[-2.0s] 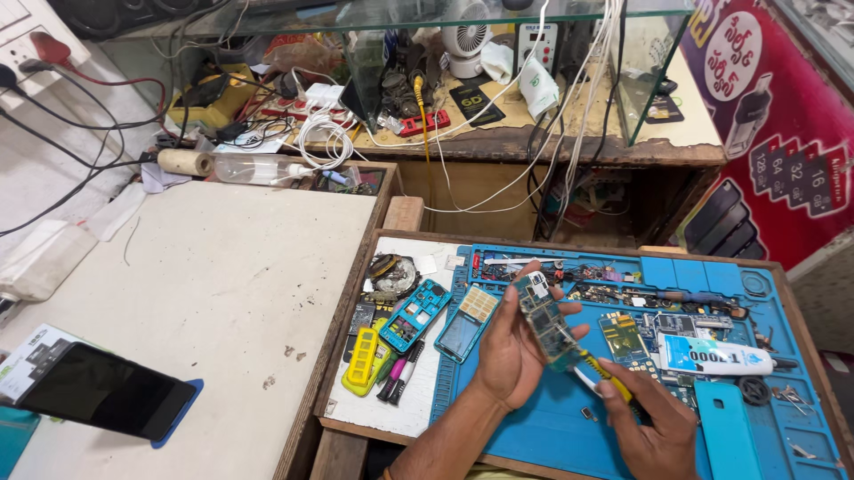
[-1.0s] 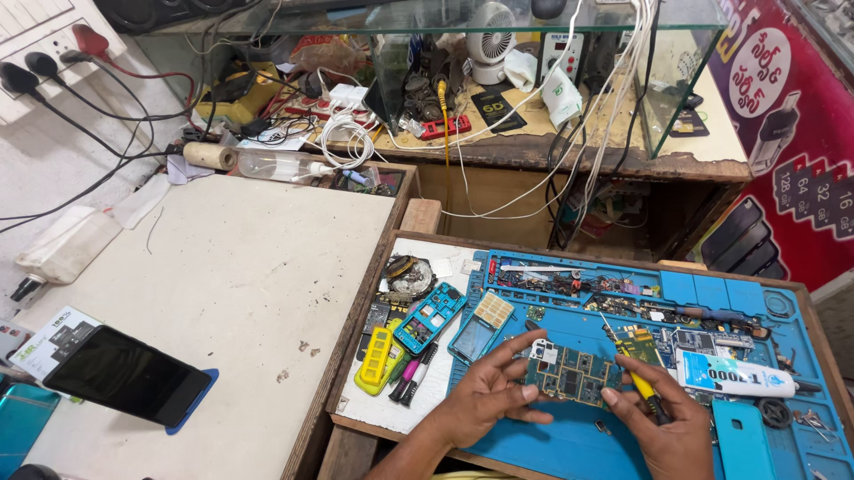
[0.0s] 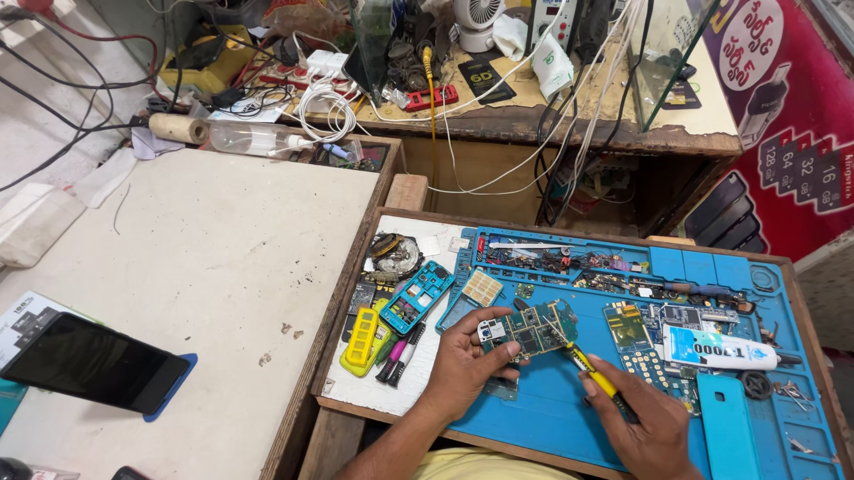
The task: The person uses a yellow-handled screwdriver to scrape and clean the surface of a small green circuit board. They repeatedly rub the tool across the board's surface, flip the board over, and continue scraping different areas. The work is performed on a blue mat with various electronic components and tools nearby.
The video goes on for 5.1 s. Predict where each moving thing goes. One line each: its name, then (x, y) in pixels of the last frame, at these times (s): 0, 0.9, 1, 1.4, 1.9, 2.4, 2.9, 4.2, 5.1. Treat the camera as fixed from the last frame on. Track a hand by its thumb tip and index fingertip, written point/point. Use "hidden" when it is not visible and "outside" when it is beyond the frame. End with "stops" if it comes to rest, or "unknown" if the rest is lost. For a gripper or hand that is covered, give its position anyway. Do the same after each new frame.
yellow-handled screwdriver: (592, 372) (571, 373) (569, 375) (588, 382) (587, 380) (573, 385) (585, 382) (588, 384) (589, 401)
left hand: (516, 347)/(512, 313) (514, 343)/(511, 312) (516, 346)/(513, 315) (517, 346)/(516, 317) (519, 343)/(518, 315) (509, 333)/(505, 305) (506, 332)/(501, 304) (519, 347)/(516, 316) (505, 333)/(492, 294)
right hand: (589, 387)/(595, 357) (580, 400)/(574, 374) (578, 407)/(568, 377) (583, 394)/(586, 364) (584, 392)/(582, 364) (575, 403)/(572, 371) (582, 397)/(582, 365) (585, 393)/(584, 366) (574, 393)/(581, 385)

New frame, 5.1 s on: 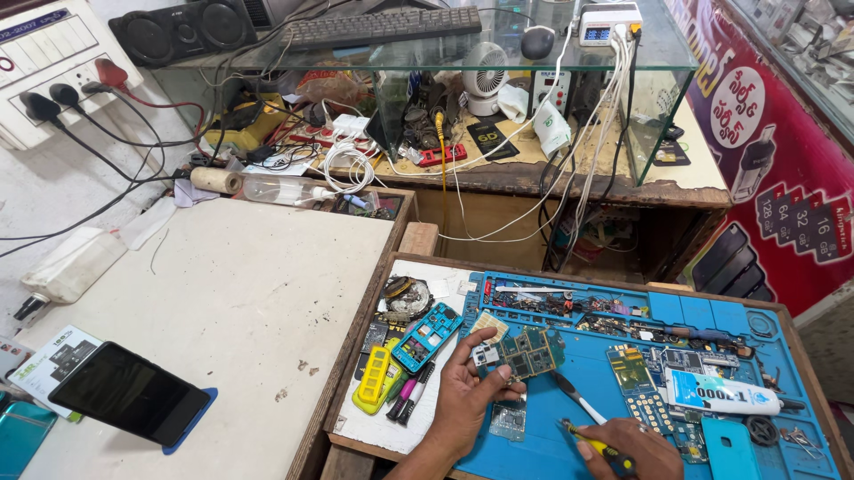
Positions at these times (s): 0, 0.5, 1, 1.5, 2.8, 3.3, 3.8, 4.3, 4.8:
small green circuit board: (520, 356) (498, 374) (465, 373) (481, 385) (499, 398) (486, 388) (499, 375) (524, 373) (515, 361)
yellow-handled screwdriver: (594, 444) (601, 446) (591, 436) (592, 442) (579, 444) (590, 428) (594, 431) (579, 439) (571, 435)
left hand: (508, 370)/(495, 333) (489, 358)/(492, 355) (450, 341)/(469, 332) (448, 337)/(504, 340) (472, 347)/(525, 353) (472, 350)/(510, 351) (496, 353)/(489, 330) (520, 380)/(520, 354) (510, 369)/(500, 337)
right hand: (579, 436)/(585, 428) (586, 436)/(587, 428) (588, 444)/(584, 423) (587, 453)/(583, 426) (576, 446)/(574, 427) (587, 436)/(583, 412) (587, 437)/(586, 410) (573, 448)/(571, 420) (572, 447)/(567, 420)

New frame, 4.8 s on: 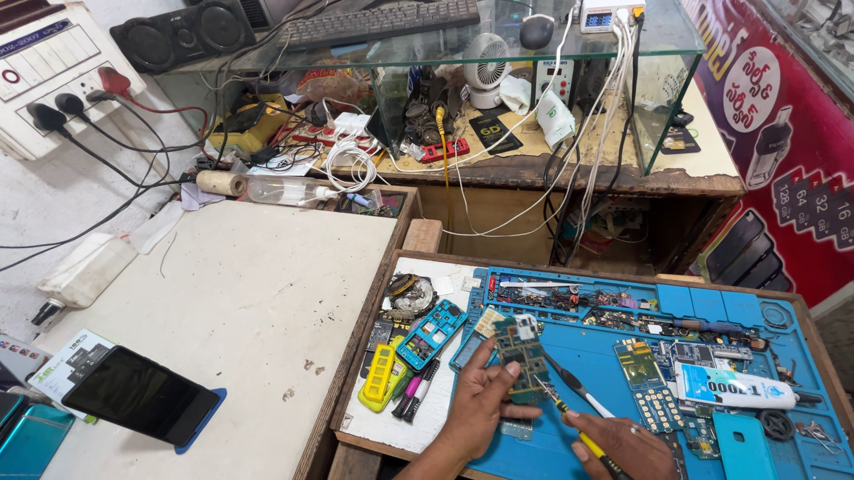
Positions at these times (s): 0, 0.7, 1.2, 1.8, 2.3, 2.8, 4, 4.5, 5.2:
small green circuit board: (520, 357) (514, 352) (516, 350) (514, 347) (536, 368) (538, 370) (526, 366) (530, 367) (516, 355)
left hand: (515, 365)/(505, 333) (515, 365)/(513, 342) (516, 365)/(513, 341) (510, 360)/(521, 349) (528, 374)/(542, 369) (528, 375)/(542, 381) (514, 361)/(528, 372) (520, 367)/(536, 370) (501, 354)/(525, 359)

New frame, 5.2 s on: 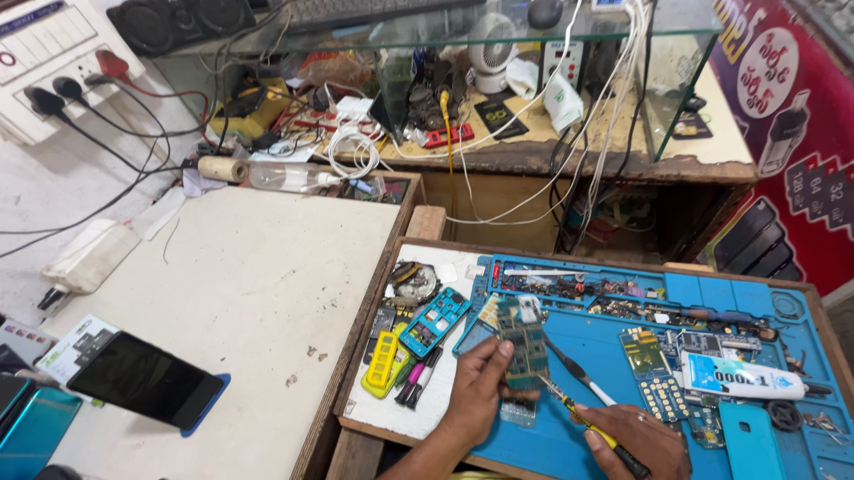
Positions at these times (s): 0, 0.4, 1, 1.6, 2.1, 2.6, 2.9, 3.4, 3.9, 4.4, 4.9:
small green circuit board: (522, 343) (520, 339) (533, 359) (527, 368) (530, 366) (525, 363) (522, 360) (520, 360) (517, 353) (533, 366) (521, 343)
yellow-handled screwdriver: (588, 424) (591, 429) (610, 405) (601, 406) (589, 414) (583, 422) (578, 429) (576, 423) (583, 423) (570, 423) (587, 425)
left hand: (507, 342)/(530, 347) (506, 344)/(527, 347) (533, 371)/(536, 359) (520, 356)/(522, 331) (520, 358)/(530, 353) (516, 354)/(529, 351) (512, 349)/(529, 351) (507, 344)/(525, 349) (494, 340)/(520, 337) (514, 353)/(537, 362) (504, 342)/(523, 352)
right hand: (592, 430)/(584, 408) (590, 433)/(583, 408) (610, 417)/(608, 386) (597, 420)/(598, 386) (589, 428)/(586, 396) (585, 429)/(579, 403) (579, 438)/(573, 411) (579, 435)/(572, 406) (583, 433)/(577, 404) (570, 433)/(563, 404) (589, 429)/(582, 406)

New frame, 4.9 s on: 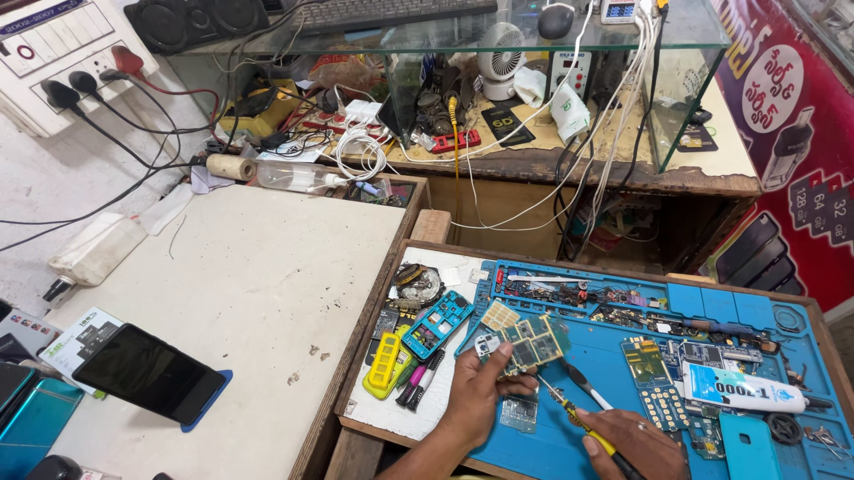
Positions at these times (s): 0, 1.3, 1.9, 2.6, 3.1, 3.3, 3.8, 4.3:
small green circuit board: (524, 345) (535, 366) (539, 371) (528, 356) (539, 365) (523, 351) (537, 368) (532, 365)
yellow-handled screwdriver: (588, 429) (588, 424) (588, 421) (574, 420) (578, 415) (569, 430) (568, 425) (577, 421)
left hand: (508, 344)/(526, 354) (525, 361)/(534, 363) (530, 365)/(538, 368) (518, 352)/(525, 360) (527, 358)/(531, 351) (508, 346)/(509, 336) (512, 351)/(531, 355) (506, 347)/(522, 351)
right hand: (590, 433)/(584, 410) (588, 434)/(584, 405) (587, 432)/(586, 407) (577, 434)/(571, 403) (578, 426)/(576, 400) (569, 438)/(565, 413) (570, 440)/(565, 410) (576, 437)/(573, 401)

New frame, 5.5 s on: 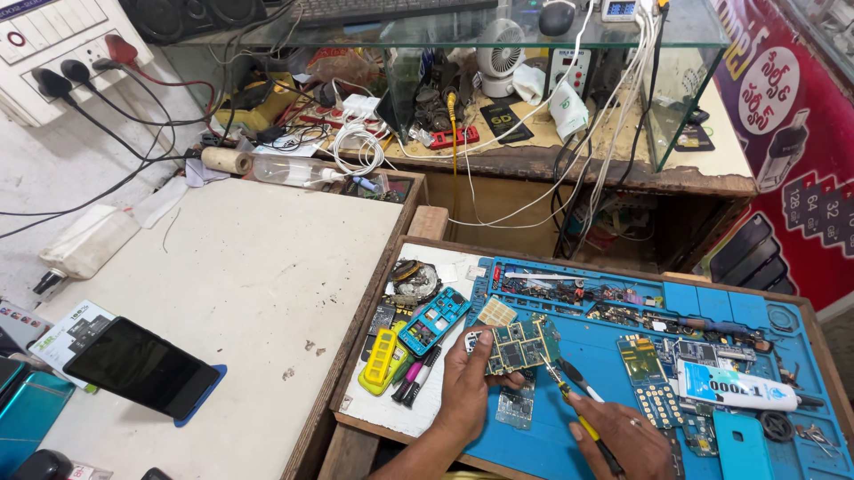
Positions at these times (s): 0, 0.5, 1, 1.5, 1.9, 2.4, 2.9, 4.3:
small green circuit board: (516, 345) (517, 346) (522, 353) (526, 356) (534, 366) (531, 368) (528, 366) (535, 381)
yellow-handled screwdriver: (578, 412) (590, 407) (600, 406) (590, 415) (588, 412) (582, 420) (576, 421) (557, 428)
left hand: (485, 333)/(504, 337) (486, 334)/(505, 333) (495, 339)/(510, 343) (503, 344)/(517, 348) (509, 348)/(526, 353) (507, 347)/(525, 357) (487, 336)/(520, 350) (496, 343)/(525, 363)
right hand: (578, 420)/(576, 394) (586, 422)/(587, 391) (594, 421)/(600, 389) (586, 423)/(585, 396) (584, 425)/(586, 391) (582, 424)/(582, 399) (576, 429)/(573, 404) (560, 445)/(554, 412)

